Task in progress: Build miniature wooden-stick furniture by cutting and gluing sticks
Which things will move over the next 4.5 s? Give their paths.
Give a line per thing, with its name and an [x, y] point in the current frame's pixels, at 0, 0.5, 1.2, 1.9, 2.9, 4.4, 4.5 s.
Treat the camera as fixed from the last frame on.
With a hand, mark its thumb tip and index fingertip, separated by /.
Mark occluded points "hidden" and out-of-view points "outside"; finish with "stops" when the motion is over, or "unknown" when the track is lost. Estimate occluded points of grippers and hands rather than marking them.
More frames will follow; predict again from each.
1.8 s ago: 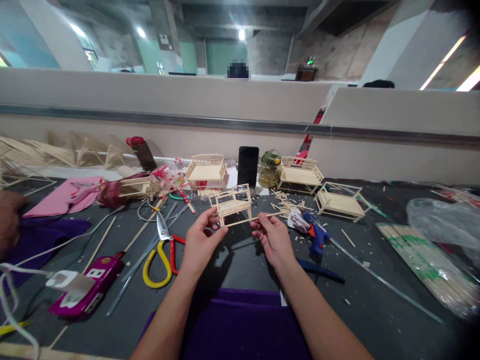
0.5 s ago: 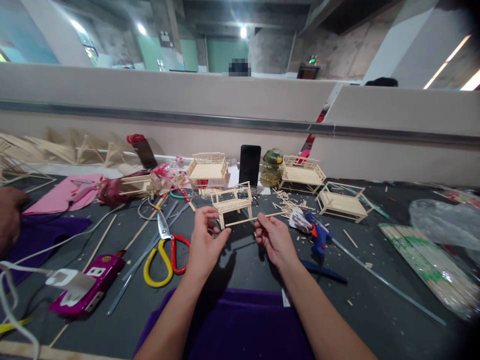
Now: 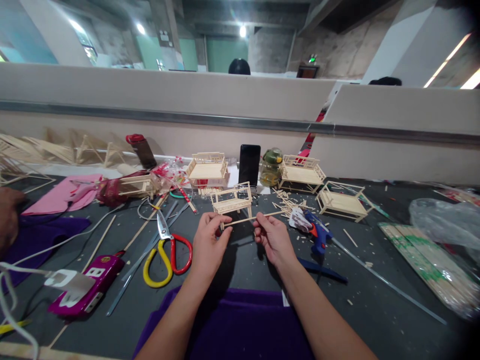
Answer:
miniature wooden-stick bed frame: [233, 204] [234, 204] [233, 204] [232, 204] [233, 204] [239, 221] [239, 221]
thin wooden stick: [241, 221] [242, 221] [240, 221] [239, 222] [240, 222] [246, 242] [246, 241]
left hand: [228, 227]/[232, 220] [230, 224]/[232, 223] [230, 224]/[232, 224] [230, 224]/[232, 224] [229, 224]/[232, 224] [231, 246]/[216, 262] [228, 238]/[219, 251]
right hand: [257, 212]/[259, 221] [257, 211]/[259, 221] [256, 219]/[253, 213] [254, 218]/[252, 218] [253, 218]/[252, 218] [268, 234]/[262, 237] [265, 235]/[259, 240]

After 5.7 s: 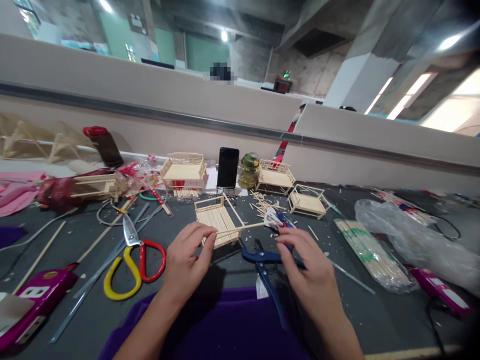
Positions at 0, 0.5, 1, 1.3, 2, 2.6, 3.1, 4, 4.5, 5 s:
thin wooden stick: [229, 231] [222, 225] [225, 225] [225, 228] [235, 240] [233, 198] [227, 207] [227, 214] [230, 210] [247, 234]
blue-handled cutter: [266, 266] [265, 264] [289, 246] [254, 276] [258, 256] [261, 228] [243, 228] [239, 233] [240, 234] [259, 260]
left hand: [214, 237]/[219, 238] [210, 230]/[213, 233] [218, 233]/[218, 240] [219, 234]/[220, 244] [234, 243]/[237, 250] [233, 201]/[234, 209] [227, 208]/[227, 214] [224, 213]/[220, 223] [224, 214]/[224, 222] [248, 233]/[242, 249]
right hand: [284, 247]/[276, 242] [274, 287]/[269, 282] [295, 287]/[291, 277] [266, 319]/[267, 306] [250, 314]/[248, 260] [267, 255]/[259, 215] [254, 247]/[247, 208] [254, 251]/[241, 212] [252, 251]/[238, 225] [254, 276]/[252, 274]

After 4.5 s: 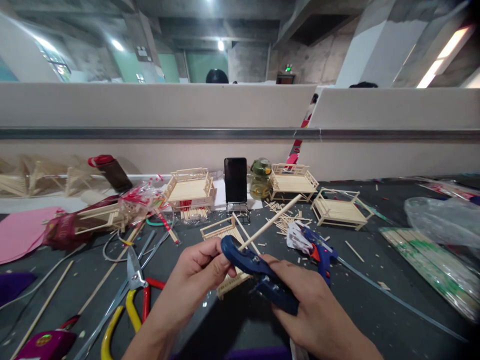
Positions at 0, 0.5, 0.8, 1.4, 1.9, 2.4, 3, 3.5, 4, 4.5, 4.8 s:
miniature wooden-stick bed frame: [228, 248] [228, 248] [228, 248] [228, 248] [228, 248] [228, 248] [227, 242] [222, 235] stops
thin wooden stick: [241, 248] [269, 278] [275, 277] [271, 277] [229, 232] [244, 261] [257, 265] [234, 284] [227, 269] [227, 266] [228, 263]
blue-handled cutter: [259, 273] [289, 304] [290, 305] [291, 298] [280, 257] [280, 265] [279, 275] stops
left hand: [234, 257]/[235, 265] [270, 277]/[264, 302] [273, 277]/[266, 302] [271, 277]/[275, 290] [246, 251]/[242, 235] [241, 266]/[243, 258] [217, 287]/[219, 248] [213, 258]/[215, 247] [214, 269]/[212, 240] [216, 267]/[211, 239] [215, 265]/[212, 240]
right hand: [279, 301]/[255, 263] [287, 335]/[283, 327] [285, 330]/[282, 325] [286, 319]/[288, 325] [282, 271]/[288, 263] [249, 256]/[251, 260] [263, 246]/[263, 257] [237, 265]/[243, 271] [234, 259]/[238, 262] [224, 265]/[228, 262] [223, 262]/[226, 266]

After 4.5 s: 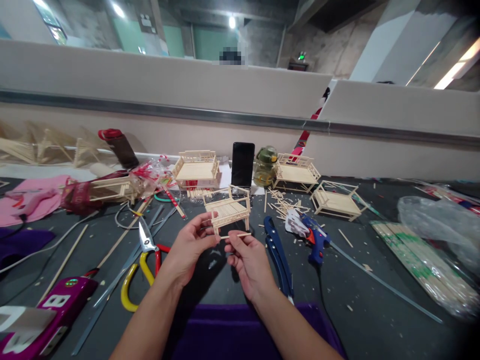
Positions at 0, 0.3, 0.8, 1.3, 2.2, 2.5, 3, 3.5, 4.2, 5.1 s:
left hand: [223, 236]/[218, 213] [223, 233]/[219, 214] [222, 232]/[219, 215] [223, 232]/[219, 215] [224, 233]/[218, 214] [225, 231]/[218, 214] [221, 227]/[212, 209] [230, 235]/[215, 209] [229, 233]/[215, 209] [225, 225]/[218, 212]

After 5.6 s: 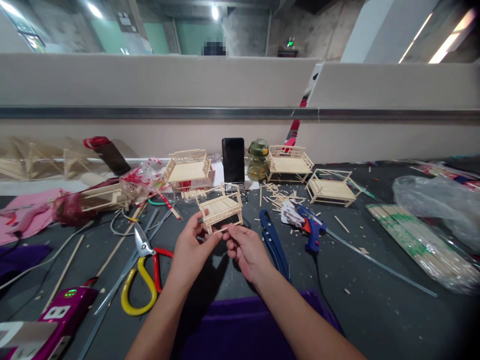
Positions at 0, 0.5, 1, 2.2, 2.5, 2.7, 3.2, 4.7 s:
miniature wooden-stick bed frame: [220, 207] [220, 211] [222, 216] [215, 216] stops
thin wooden stick: [227, 229] [228, 232] [253, 226] [220, 227] [216, 229] [217, 229] hidden [229, 231]
blue-handled cutter: [273, 243] [273, 243] [273, 243] [272, 224] [268, 231] [266, 231] [235, 255] [235, 255]
short wooden stick piece: [261, 195] [261, 195] [261, 195] [261, 195] [261, 195] [261, 195] [258, 194] [242, 209]
left hand: [222, 230]/[210, 210] [219, 233]/[212, 214] [212, 246]/[206, 220] [222, 234]/[227, 227] [224, 230]/[224, 222] [225, 231]/[225, 222] [213, 228]/[215, 225] [231, 240]/[235, 237]
right hand: [228, 224]/[225, 228] [225, 228]/[226, 236] [249, 222]/[252, 233] [271, 225]/[269, 221] [266, 217]/[266, 210] [264, 219]/[264, 212] [255, 206]/[258, 210] [226, 227]/[234, 234]

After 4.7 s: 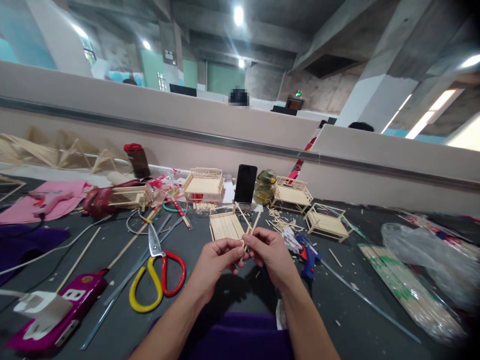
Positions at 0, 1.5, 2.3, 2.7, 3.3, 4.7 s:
thin wooden stick: [244, 241] [248, 236] [244, 245] [248, 253] hidden [261, 261]
blue-handled cutter: [257, 255] [257, 255] [257, 255] [257, 255] [257, 255] [277, 237]
short wooden stick piece: [254, 225] [261, 223] [254, 230] [254, 235] hidden [264, 251]
left hand: [246, 248]/[247, 248] [245, 246]/[246, 248] [248, 255]/[248, 257] [252, 263]/[251, 265] [260, 279]/[257, 284] [267, 276]/[263, 281]
right hand: [245, 236]/[247, 244] [249, 232]/[245, 233] [243, 240]/[241, 245] [243, 244]/[244, 253] [256, 270]/[254, 279] [271, 249]/[270, 239]

